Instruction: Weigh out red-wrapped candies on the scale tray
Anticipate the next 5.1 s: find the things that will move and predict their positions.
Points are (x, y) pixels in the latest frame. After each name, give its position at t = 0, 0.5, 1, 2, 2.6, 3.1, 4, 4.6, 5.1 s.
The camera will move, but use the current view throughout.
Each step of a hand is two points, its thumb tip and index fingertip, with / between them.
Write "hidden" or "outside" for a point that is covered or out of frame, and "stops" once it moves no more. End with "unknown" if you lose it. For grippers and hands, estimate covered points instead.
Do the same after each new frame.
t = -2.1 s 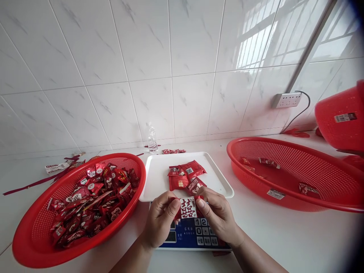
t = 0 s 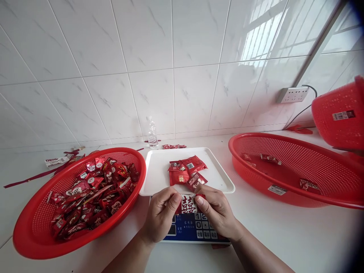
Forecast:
red candy packet with white label: (188, 204) (187, 200) (188, 195) (190, 200) (175, 191) (153, 176) (148, 181) (152, 179) (152, 180)
large red packet with yellow print: (193, 165) (193, 165) (193, 165) (193, 165) (193, 165) (193, 165) (187, 164) (184, 163) (183, 158)
left hand: (179, 192)/(174, 209) (178, 191)/(177, 204) (177, 190)/(185, 195) (183, 196)/(184, 200) (173, 192)/(179, 195) (148, 179)/(154, 185) (144, 188)/(155, 191) (151, 186)/(157, 185) (152, 186)/(158, 186)
right hand: (196, 196)/(205, 214) (194, 194)/(195, 202) (200, 198)/(191, 188) (198, 196)/(198, 207) (202, 190)/(196, 193) (194, 180)/(189, 177) (183, 170)/(176, 167) (188, 165)/(185, 156) (193, 161)/(182, 158)

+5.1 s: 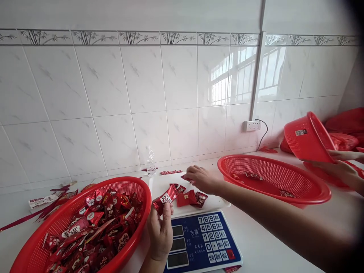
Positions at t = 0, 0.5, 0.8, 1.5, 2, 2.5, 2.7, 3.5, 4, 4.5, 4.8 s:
red candy packet with white label: (165, 199) (167, 198) (167, 199) (167, 199) (162, 196) (161, 193) (162, 194) (202, 230) (188, 214) (192, 217) (193, 216)
large red packet with yellow print: (187, 177) (193, 185) (193, 182) stops
dark red candy packet with white lettering: (200, 199) (200, 199) (200, 199) (205, 197) (197, 192) (199, 191) (200, 191) (206, 190) stops
left hand: (166, 203)/(169, 206) (169, 203)/(171, 206) (169, 203)/(171, 206) (168, 203)/(171, 207) (163, 200)/(167, 205) (161, 198)/(165, 205) (162, 198)/(166, 205) (205, 234)/(207, 232) (188, 217)/(190, 217) (193, 218)/(194, 217) (192, 218)/(195, 218)
right hand: (194, 182)/(184, 180) (198, 186)/(187, 186) (205, 199)/(195, 200) (205, 193)/(201, 196) (197, 186)/(192, 184) (175, 202)/(170, 197) (182, 199)/(177, 190) (210, 235)/(208, 235) (195, 203)/(189, 197) (193, 204)/(187, 203) (193, 203)/(187, 199)

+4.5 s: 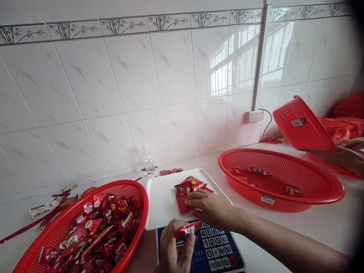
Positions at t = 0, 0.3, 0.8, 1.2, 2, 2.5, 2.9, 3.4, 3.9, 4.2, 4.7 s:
large red packet with yellow print: (194, 183) (194, 183) (194, 183) (194, 183) (194, 183) (190, 185) (189, 183) (215, 157) (231, 175) (245, 190) (245, 190)
dark red candy packet with white lettering: (202, 200) (202, 200) (202, 200) (202, 200) (202, 200) (202, 200) (202, 200) (202, 200) (202, 200) (202, 202) (222, 169)
right hand: (191, 210)/(185, 208) (191, 209)/(185, 204) (196, 195)/(188, 185) (204, 203)/(189, 186) (205, 204)/(190, 188) (193, 185)/(193, 181) (190, 185)/(187, 178) (217, 160)/(212, 154) (223, 174)/(219, 167) (208, 204)/(194, 196) (226, 169)/(220, 166)

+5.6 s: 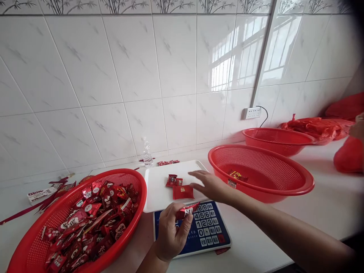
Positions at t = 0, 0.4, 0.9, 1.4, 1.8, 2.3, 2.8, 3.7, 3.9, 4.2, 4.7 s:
red candy packet with white label: (188, 210) (187, 210) (189, 211) (188, 209) (188, 210) (190, 211) (187, 209) (191, 213) (192, 213) (189, 186) (181, 186)
red square packet with gold label: (183, 192) (183, 190) (229, 160) (236, 167) stops
small red candy with gold mark: (179, 181) (179, 181) (179, 181) (179, 180) (197, 174) hidden hidden hidden hidden hidden hidden
left hand: (187, 213)/(189, 210) (187, 213)/(189, 211) (189, 215)/(190, 214) (187, 212)/(188, 212) (187, 213)/(189, 212) (188, 215)/(190, 214) (186, 213)/(188, 213) (191, 216)/(193, 215) (189, 216)/(193, 213) (176, 207)/(173, 196) (140, 207)/(147, 209)
right hand: (191, 183)/(188, 173) (186, 195)/(179, 183) (224, 160)/(224, 153) (176, 187)/(175, 176) (197, 175)/(190, 171) (205, 170)/(201, 160) (179, 186)/(171, 188) (195, 216)/(192, 217) (196, 212)/(198, 217) (193, 189)/(189, 184) (199, 189)/(196, 185)

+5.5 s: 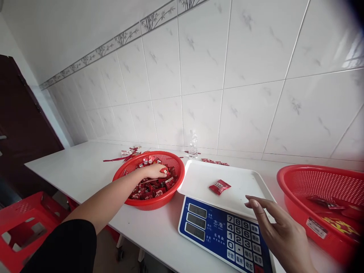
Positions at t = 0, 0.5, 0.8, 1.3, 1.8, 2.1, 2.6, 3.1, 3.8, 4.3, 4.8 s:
small red candy with white lettering: hidden (194, 170) (211, 178) (210, 174) stops
small red and orange candy: (164, 171) (186, 168) (193, 174) (205, 183) stops
red candy packet with round white print: hidden hidden hidden hidden hidden hidden hidden (176, 161) (214, 193) (214, 193) (222, 192)
left hand: (167, 177)/(166, 177) (191, 175)/(190, 174) (205, 176)/(207, 172) (181, 166)/(183, 166) (165, 193)/(168, 184) (171, 191)/(175, 181) (171, 187)/(174, 183) (179, 167)/(180, 164) (201, 178)/(201, 177) (229, 183)/(222, 173) (237, 183)/(230, 175)

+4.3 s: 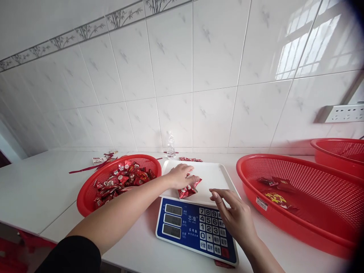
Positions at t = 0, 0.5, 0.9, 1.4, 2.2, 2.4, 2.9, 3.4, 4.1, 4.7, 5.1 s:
red candy packet with round white print: (187, 191) (193, 189) (191, 184) (189, 187) stops
left hand: (200, 178)/(195, 170) (206, 178)/(201, 171) (197, 170)/(195, 175) unknown

